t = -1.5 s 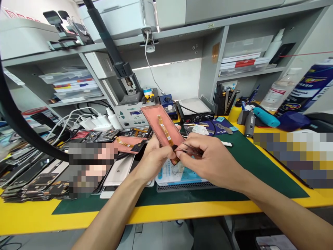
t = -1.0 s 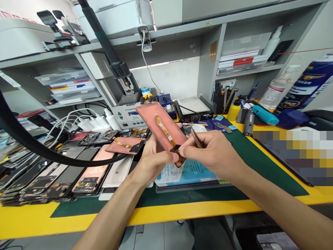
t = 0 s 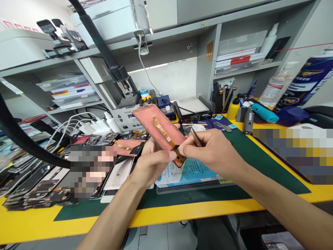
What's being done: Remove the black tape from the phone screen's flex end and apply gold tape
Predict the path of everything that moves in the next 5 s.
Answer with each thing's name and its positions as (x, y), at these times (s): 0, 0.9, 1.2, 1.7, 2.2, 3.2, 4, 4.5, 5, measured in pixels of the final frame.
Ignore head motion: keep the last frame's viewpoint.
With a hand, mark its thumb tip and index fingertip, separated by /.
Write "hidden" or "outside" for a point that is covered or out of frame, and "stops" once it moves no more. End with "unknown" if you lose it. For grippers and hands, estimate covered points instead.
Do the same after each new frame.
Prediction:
copper-backed phone screen: (160, 131) (159, 138) (159, 138) (158, 138) (158, 138) (157, 139) (155, 139) (152, 137) (155, 139)
metal tweezers: (197, 138) (183, 144) (184, 145) (185, 143) (185, 142) (184, 143) (181, 144) (185, 148) (183, 147)
black tape with gold underside: (177, 154) (171, 157) stops
left hand: (177, 153)/(179, 134) (164, 123)/(173, 128) (163, 122)/(173, 128) (162, 123)/(173, 128) (162, 124)/(172, 128) (159, 125)/(171, 128) (156, 123)/(168, 129) (156, 126)/(169, 129) (171, 137)/(171, 131)
right hand: (182, 150)/(183, 156) (175, 155)/(187, 161) (175, 154)/(191, 159) (175, 154)/(185, 160) (175, 154)/(181, 160) (176, 154)/(182, 162) (173, 157)/(173, 160) (174, 158)/(174, 159) (177, 155)/(184, 163)

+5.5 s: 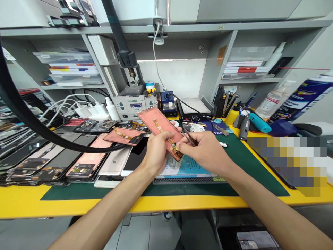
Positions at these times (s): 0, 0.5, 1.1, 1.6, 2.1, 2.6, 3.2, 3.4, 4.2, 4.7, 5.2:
copper-backed phone screen: (161, 131) (161, 131) (145, 125) (150, 121) (151, 116) (154, 122) (151, 123) (152, 123) (155, 125) stops
metal tweezers: (188, 136) (189, 136) (212, 107) (200, 124) (199, 125) hidden hidden hidden hidden hidden hidden
black tape with gold underside: (175, 149) (175, 149) (159, 138) (165, 136) (162, 132) (163, 139) (161, 143) (162, 144) (165, 147) stops
left hand: (176, 132)/(177, 125) (175, 132)/(174, 121) (156, 124)/(156, 118) (160, 118)/(164, 114) (159, 113)/(164, 111) (160, 118)/(165, 117) (161, 118)/(166, 125) (163, 120)/(168, 125) (169, 122)/(170, 122) stops
right hand: (179, 147)/(187, 153) (178, 146)/(181, 152) (215, 116)/(215, 115) (204, 128)/(203, 124) (211, 128)/(211, 125) (211, 118)/(212, 117) (159, 151)/(166, 146) (164, 148)/(164, 150) (171, 145)/(167, 149) stops

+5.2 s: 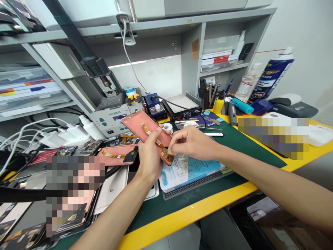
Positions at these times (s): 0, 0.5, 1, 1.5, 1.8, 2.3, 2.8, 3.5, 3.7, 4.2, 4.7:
right hand: (172, 150)/(170, 156) (172, 149)/(170, 155) (172, 149)/(171, 156) (173, 149)/(173, 155) (174, 148)/(172, 154) (173, 147)/(171, 153) (174, 146)/(171, 152) (174, 145)/(172, 151) stops

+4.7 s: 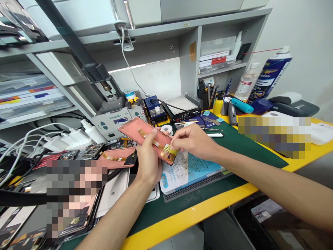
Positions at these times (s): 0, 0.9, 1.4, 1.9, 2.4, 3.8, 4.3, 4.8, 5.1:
right hand: (173, 146)/(173, 152) (173, 144)/(173, 150) (173, 144)/(175, 150) (173, 144)/(175, 150) (173, 144)/(175, 149) (173, 143)/(176, 148) stops

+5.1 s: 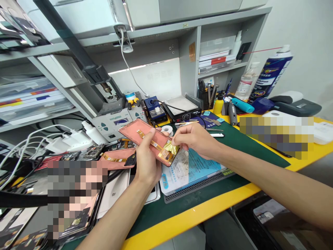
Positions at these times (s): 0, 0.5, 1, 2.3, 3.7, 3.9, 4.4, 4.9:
left hand: (157, 129)/(162, 130) (156, 128)/(162, 130) (155, 128)/(160, 130) (150, 127)/(157, 130) (150, 127)/(157, 130) (150, 126)/(156, 130) (152, 126)/(162, 129) (155, 127)/(163, 128)

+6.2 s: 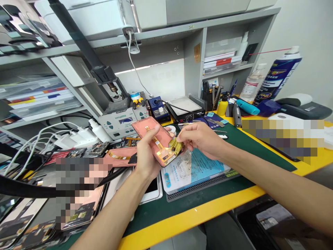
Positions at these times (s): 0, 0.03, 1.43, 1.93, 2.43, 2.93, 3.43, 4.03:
copper-backed phone screen: (157, 140) (157, 140) (156, 140) (155, 140) (155, 140) (153, 140) (143, 138) (140, 139)
black tape with gold underside: (176, 146) (176, 146) (176, 141) (177, 141) (178, 140) (178, 139) stops
left hand: (162, 126)/(168, 130) (161, 126)/(168, 129) (158, 124)/(166, 128) (158, 125)/(166, 127) (157, 125)/(165, 128) (156, 125)/(163, 127) (149, 124)/(160, 122) (146, 123)/(157, 122)
right hand: (178, 140)/(182, 144) (178, 140)/(182, 144) (178, 136)/(185, 141) (178, 136)/(186, 140) (180, 135)/(188, 137) (180, 134)/(184, 137) (179, 134)/(181, 137) (178, 133)/(181, 137)

